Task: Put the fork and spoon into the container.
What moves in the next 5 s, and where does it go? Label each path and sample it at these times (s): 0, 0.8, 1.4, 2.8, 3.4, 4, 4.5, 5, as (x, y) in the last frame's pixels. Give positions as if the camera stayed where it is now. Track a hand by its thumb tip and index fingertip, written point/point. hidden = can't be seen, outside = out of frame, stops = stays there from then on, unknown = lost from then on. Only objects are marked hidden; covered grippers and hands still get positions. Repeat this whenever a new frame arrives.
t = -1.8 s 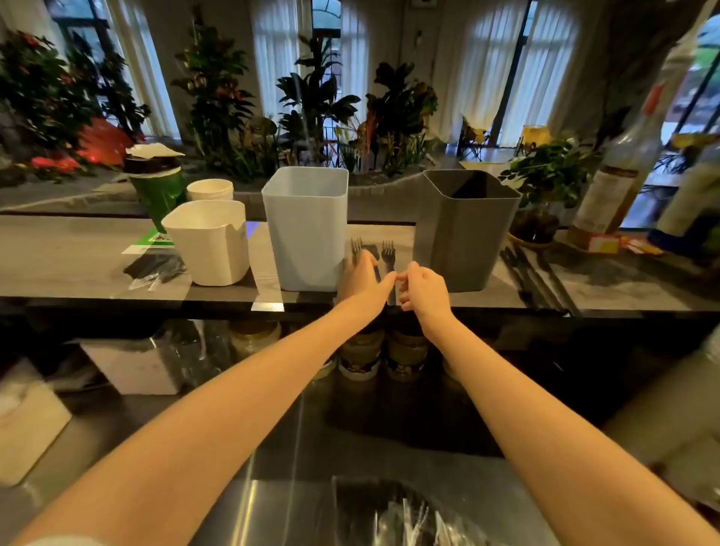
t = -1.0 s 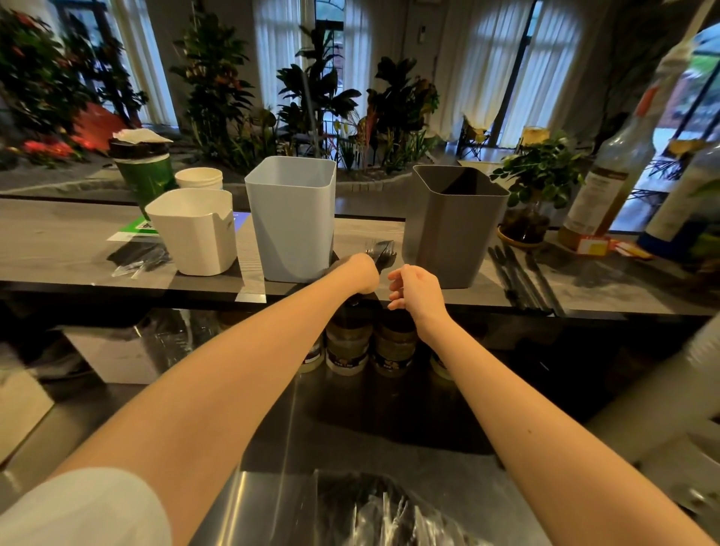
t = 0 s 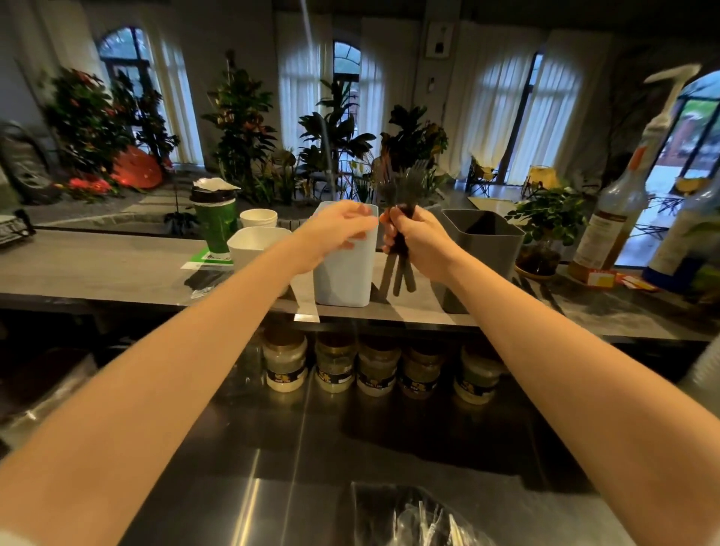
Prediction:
bunch of black plastic forks: (401, 231) (350, 145) (363, 221) stops
bunch of black plastic knives: (540, 293) hidden hidden (549, 294) (564, 308) (586, 297) (618, 297) (628, 312)
left hand: (375, 218)/(374, 216) (342, 115)/(346, 107) (352, 186)/(341, 179) (545, 305)/(520, 305) (543, 317)/(531, 316) (570, 298)/(573, 310) (595, 301)/(607, 312) (612, 319)/(629, 328)
right hand: (389, 211)/(381, 221) (337, 156)/(346, 135) (359, 184)/(370, 175) (553, 300)/(540, 305) (564, 298)/(550, 298) (571, 291)/(564, 293) (624, 278)/(611, 288) (645, 270)/(589, 282)

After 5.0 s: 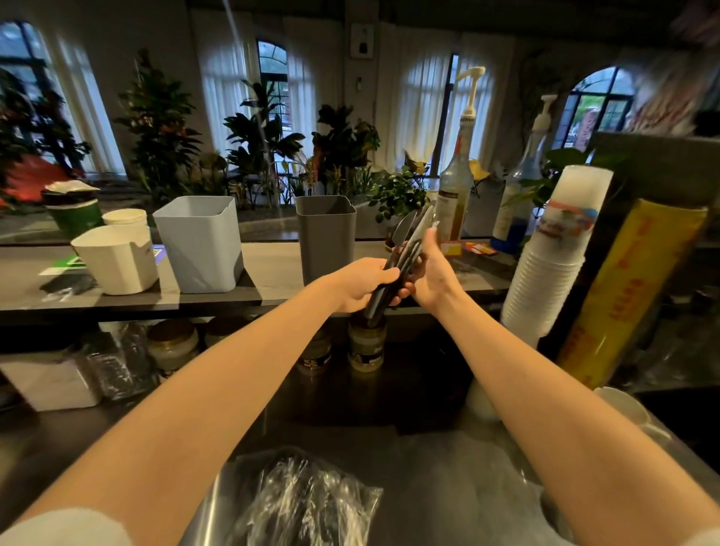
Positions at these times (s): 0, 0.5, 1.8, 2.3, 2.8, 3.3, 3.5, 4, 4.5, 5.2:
bunch of black plastic knives: (399, 265) (385, 266) (326, 146) (325, 174) (332, 205) stops
bunch of clear plastic spoons: (68, 289) (68, 289) (68, 289) (68, 289) (68, 289) (68, 289) (68, 289) (68, 289) (94, 288) (89, 273)
left hand: (400, 273)/(414, 279) (383, 272)/(397, 276) (326, 160)/(318, 149) (324, 200)/(314, 192) (309, 185)/(301, 185) (245, 213)/(246, 231) (170, 241)/(174, 261) outside (97, 283)/(82, 252) (75, 284)/(86, 258)
right hand: (426, 232)/(394, 246) (396, 249)/(393, 249) (320, 127)/(315, 122) (311, 177)/(312, 179) (318, 172)/(328, 173) (254, 209)/(254, 229) (191, 235)/(191, 256) (32, 296)/(38, 304) (75, 289)/(72, 289) (77, 290)/(65, 293)

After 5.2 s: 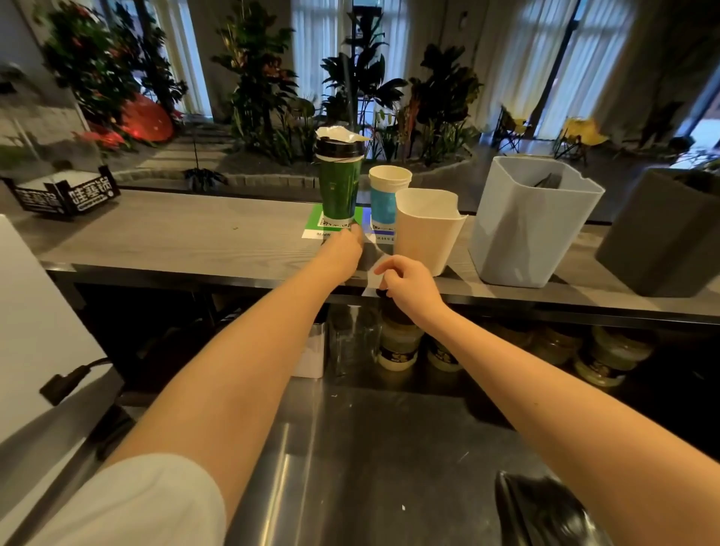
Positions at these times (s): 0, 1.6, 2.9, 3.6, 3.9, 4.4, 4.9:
bunch of clear plastic spoons: (358, 242) (412, 197) (440, 163) (419, 208) hidden hidden hidden
left hand: (350, 254)/(354, 224) (411, 216)/(411, 191) (448, 166)/(439, 149) (420, 197)/(409, 198) (425, 189)/(411, 194) (492, 236)/(480, 254) (635, 500)/(656, 530)
right hand: (384, 268)/(371, 270) (400, 183)/(430, 162) (457, 157)/(436, 132) (410, 181)/(410, 189) (425, 166)/(420, 170) (515, 231)/(506, 261) (709, 533)/outside

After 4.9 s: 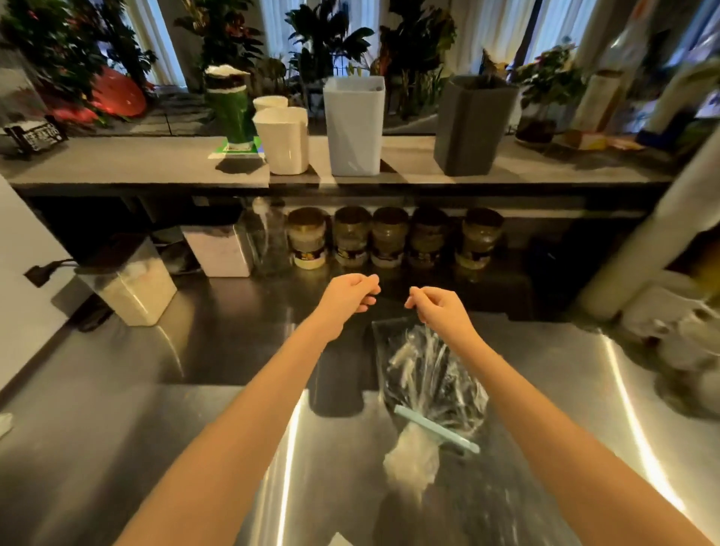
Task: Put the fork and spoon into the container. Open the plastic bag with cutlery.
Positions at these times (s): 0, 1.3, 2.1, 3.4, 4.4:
clear plastic bag of cutlery: (431, 383) (432, 375) stops
light blue bag clip: (436, 429) (454, 414) (448, 411) (470, 430) (464, 424)
left hand: (375, 278)/(379, 288) (404, 406)/(405, 417) (421, 386)/(412, 388) (479, 428)/(475, 419) (474, 430)/(469, 425)
right hand: (410, 288)/(407, 310) (481, 415)/(472, 418) (474, 408)/(475, 416) (480, 437)/(475, 428) (471, 423)/(463, 433)

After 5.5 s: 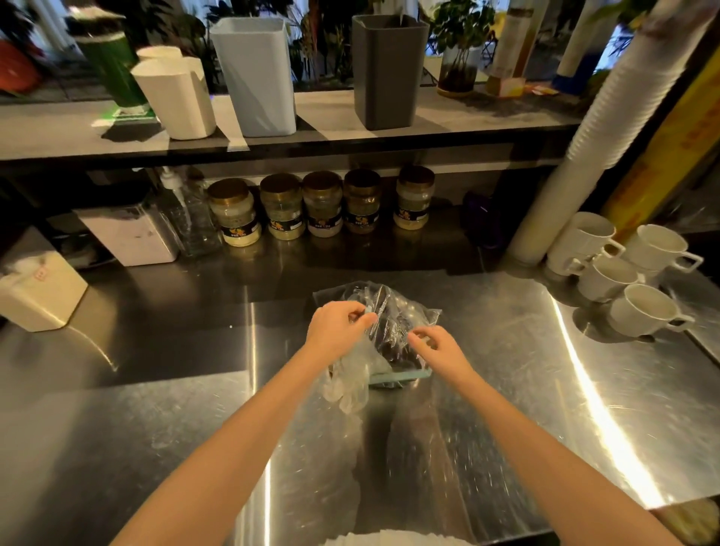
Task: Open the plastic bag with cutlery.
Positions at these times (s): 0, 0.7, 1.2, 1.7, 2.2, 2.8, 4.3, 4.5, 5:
clear plastic bag of cutlery: (380, 335) (373, 340) (371, 342) (374, 345) (378, 355) (370, 360) (377, 331) stops
light blue bag clip: (394, 377) (278, 356) (285, 376) stops
left hand: (372, 313)/(361, 328) (217, 318)/(239, 323) (251, 364)/(230, 379) (353, 357)/(355, 364) (367, 322)/(364, 321) (339, 302)/(342, 289) (319, 285)/(340, 289) (344, 290)/(347, 287) (360, 368)/(364, 316)
right hand: (407, 335)/(404, 336) (353, 310)/(347, 318) (342, 368)/(347, 376) (390, 340)/(390, 349) (384, 346)/(406, 327) (403, 342)/(415, 304) (421, 296)/(415, 293) (414, 292)/(412, 291) (399, 314)/(398, 323)

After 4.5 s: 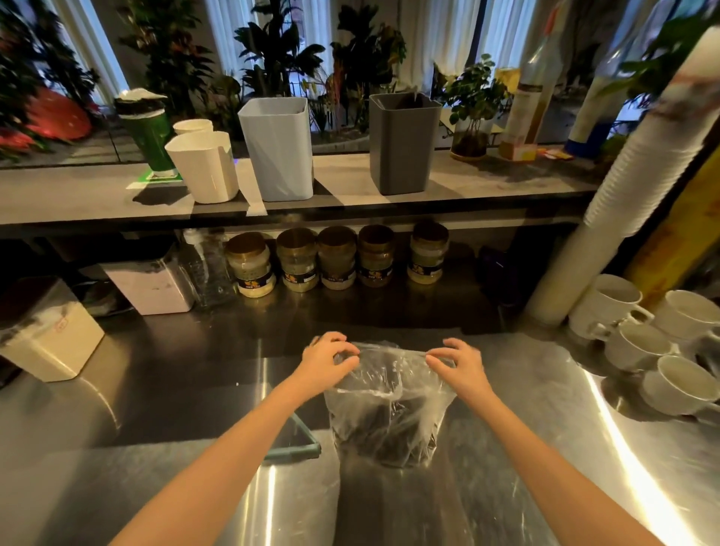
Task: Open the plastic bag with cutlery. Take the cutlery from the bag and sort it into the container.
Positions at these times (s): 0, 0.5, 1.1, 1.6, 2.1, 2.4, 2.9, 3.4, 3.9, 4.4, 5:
clear plastic bag of cutlery: (388, 403) (386, 404) (390, 412) (388, 404) (385, 409) (390, 415) (388, 404) (393, 401) (390, 402) (387, 408) (383, 422)
left hand: (353, 356)/(357, 352) (368, 445)/(373, 384) (376, 476)/(369, 394) (369, 460)/(357, 375) (373, 393)/(376, 382) (394, 394)/(402, 404) (377, 398)/(378, 399) (395, 406)/(378, 407) (410, 416)/(364, 412) (401, 424)/(369, 426) (397, 434)/(395, 437)
right hand: (426, 360)/(424, 358) (411, 385)/(410, 395) (413, 481)/(414, 401) (406, 465)/(408, 385) (427, 370)/(418, 365) (397, 396)/(393, 420) (408, 402)/(403, 408) (418, 422)/(409, 413) (415, 424)/(401, 413) (414, 440)/(395, 430) (401, 432)/(390, 430)

